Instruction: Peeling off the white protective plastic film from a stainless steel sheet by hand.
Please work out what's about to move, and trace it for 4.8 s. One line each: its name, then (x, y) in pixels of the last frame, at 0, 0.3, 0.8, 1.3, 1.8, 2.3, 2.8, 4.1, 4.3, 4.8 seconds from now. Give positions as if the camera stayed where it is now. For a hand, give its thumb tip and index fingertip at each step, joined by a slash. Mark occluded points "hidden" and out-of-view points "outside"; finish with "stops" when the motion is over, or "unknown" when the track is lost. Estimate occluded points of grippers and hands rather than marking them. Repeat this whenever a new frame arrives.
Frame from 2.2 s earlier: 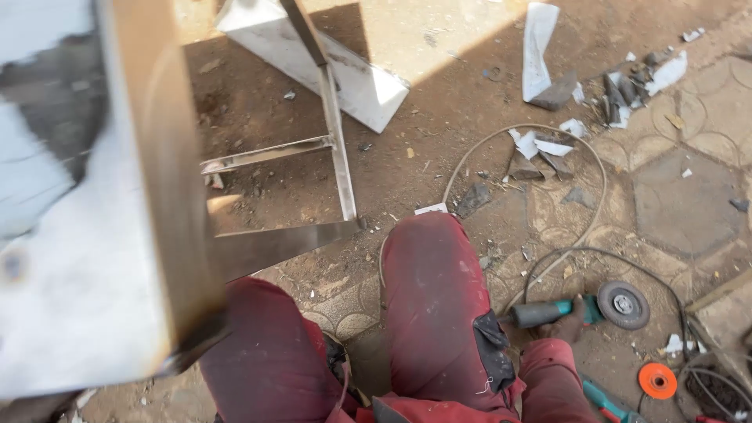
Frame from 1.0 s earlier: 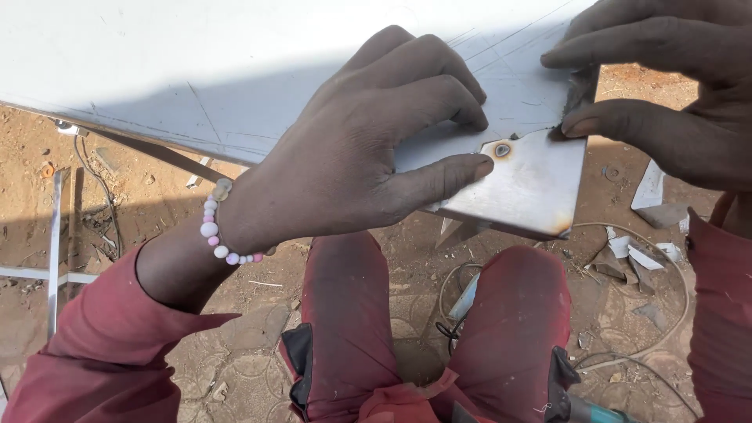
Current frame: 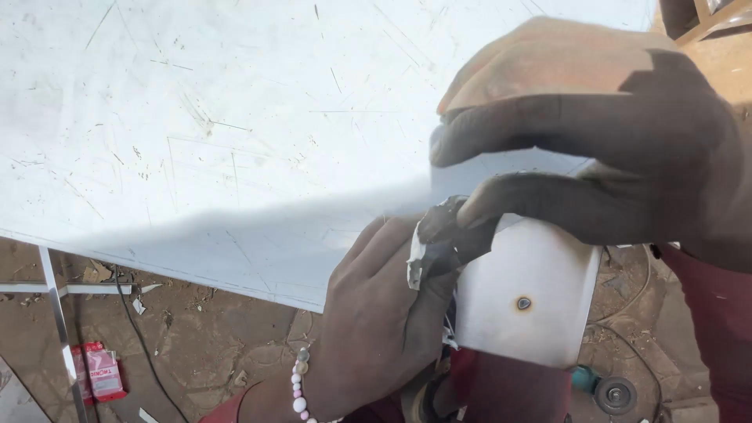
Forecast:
crumpled white-and-black film strip: (441, 239) (377, 227) (290, 296) (250, 316) outside outside (131, 259) outside outside outside
left hand: (443, 254)/(450, 224) (379, 255)/(427, 252) (330, 303)/(308, 302) (244, 323)/(245, 315) outside outside (140, 248)/(143, 281) outside (10, 215)/(10, 252) outside
right hand: (463, 207)/(456, 135) (452, 42)/(506, 55) outside outside outside outside outside outside outside outside

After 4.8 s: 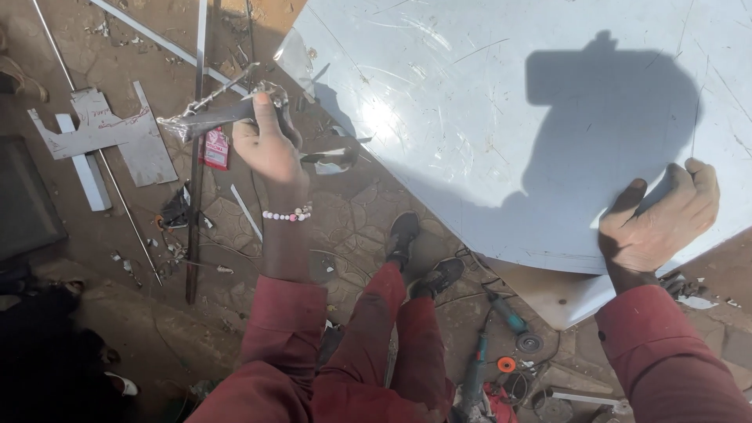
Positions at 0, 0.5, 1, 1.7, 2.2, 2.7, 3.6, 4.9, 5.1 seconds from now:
crumpled white-and-black film strip: (247, 112) (310, 126) (304, 119) (230, 82) (284, 116) (292, 94) (299, 70) (367, 193) (404, 259)
left hand: (254, 95)/(265, 122) (351, 121)/(338, 153) (343, 128)/(342, 144) (250, 103)/(253, 110) (330, 99)/(330, 125) (326, 103)/(323, 120) (326, 86)/(327, 95) (446, 205)/(444, 201) (492, 291)/(484, 270)
right hand: (642, 182)/(668, 169) (645, 185)/(672, 171) (620, 147)/(638, 150) (535, 128)/(564, 107) (533, 129)/(560, 109) stops

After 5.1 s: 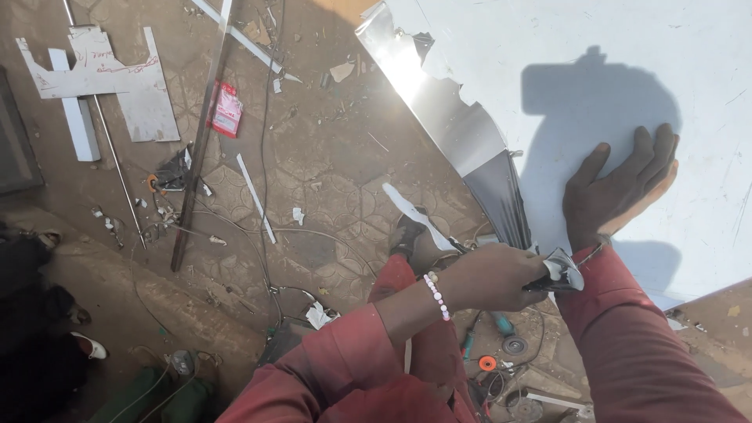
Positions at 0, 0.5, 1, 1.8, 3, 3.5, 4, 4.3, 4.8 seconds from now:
crumpled white-and-black film strip: (550, 268) (540, 406) (314, 193) (239, 77) stops
wide white-and-black film strip: hidden (536, 222) (536, 222) (541, 260) (626, 244) outside outside outside outside
left hand: (543, 299)/(533, 278) outside (402, 275)/(378, 249) (544, 240)/(549, 255) (604, 208)/(600, 161) outside unknown
right hand: (609, 149)/(635, 133) (608, 153)/(638, 139) (560, 232)/(591, 214) (558, 262)/(556, 260) (606, 255)/(600, 258) (629, 251)/(673, 245) (631, 249)/(669, 242) (635, 246)/(676, 239) (636, 243)/(679, 238)

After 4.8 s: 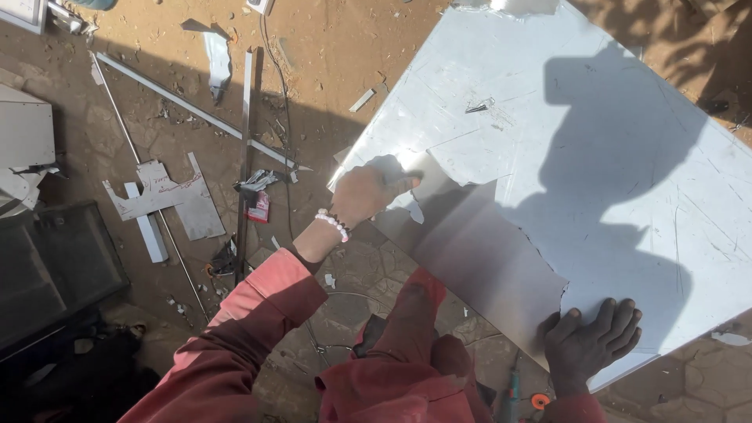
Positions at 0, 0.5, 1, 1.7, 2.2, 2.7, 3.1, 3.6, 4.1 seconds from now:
small torn film scrap: (397, 168) (401, 161) (398, 144) (391, 163) (324, 100) (282, 123) stops
narrow torn film scrap: hidden hidden hidden hidden (367, 172) (382, 181) (388, 185) (322, 138) hidden
left hand: (416, 178)/(378, 197) (418, 171)/(403, 186) (395, 166)/(387, 185) (388, 183)/(384, 202) (282, 102)/(280, 107) (386, 206)/(371, 185) (389, 202)/(384, 203) (279, 143)/(280, 143) (300, 195)/(286, 178)
right hand: (577, 311)/(612, 304) (570, 185)/(602, 169) stops

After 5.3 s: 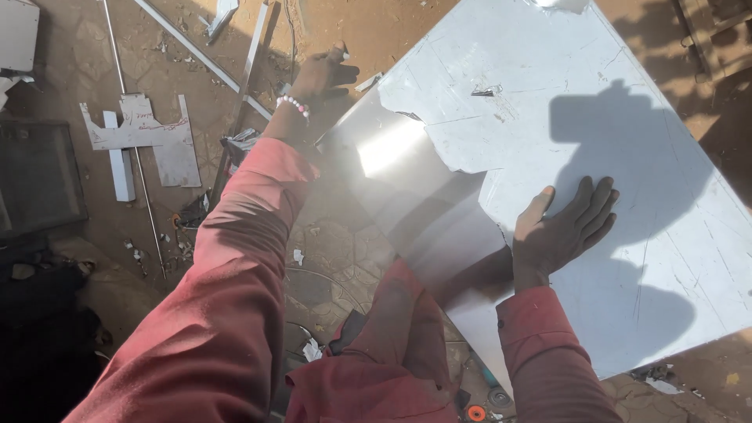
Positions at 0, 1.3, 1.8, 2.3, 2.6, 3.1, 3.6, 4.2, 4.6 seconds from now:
large white-and-black film piece: hidden hidden hidden (486, 5) (472, 7) (473, 9) (478, 2) (510, 48) (511, 39)
left hand: (342, 50)/(345, 68) (360, 40)/(361, 35) (431, 1)/outside outside outside/(463, 6) (458, 11)/(469, 12) (468, 8)/outside (496, 70)/(497, 82) (527, 74)/(487, 9)

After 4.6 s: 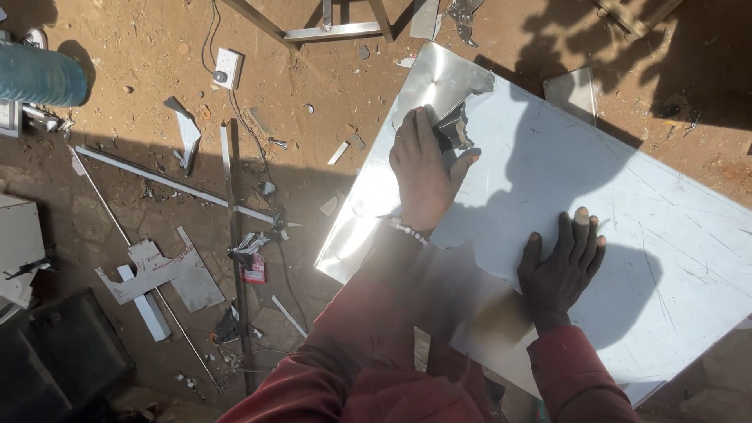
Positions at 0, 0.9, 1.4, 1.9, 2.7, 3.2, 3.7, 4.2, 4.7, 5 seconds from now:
large white-and-black film piece: (454, 129) (621, 193) outside (437, 110) hidden hidden hidden hidden hidden hidden
long white-and-black film piece: hidden hidden (638, 203) (621, 187) hidden hidden (716, 281) (738, 312) outside outside
left hand: (479, 151)/(423, 111) (639, 268)/(672, 258) outside (368, 165)/(356, 166) (504, 208)/(482, 166) (525, 197)/(507, 160) (509, 188)/(500, 156) (488, 192)/(490, 162) stops
right hand: (536, 236)/(564, 214) (527, 243)/(560, 221) (638, 219)/(654, 229) (623, 178)/(621, 196) unknown

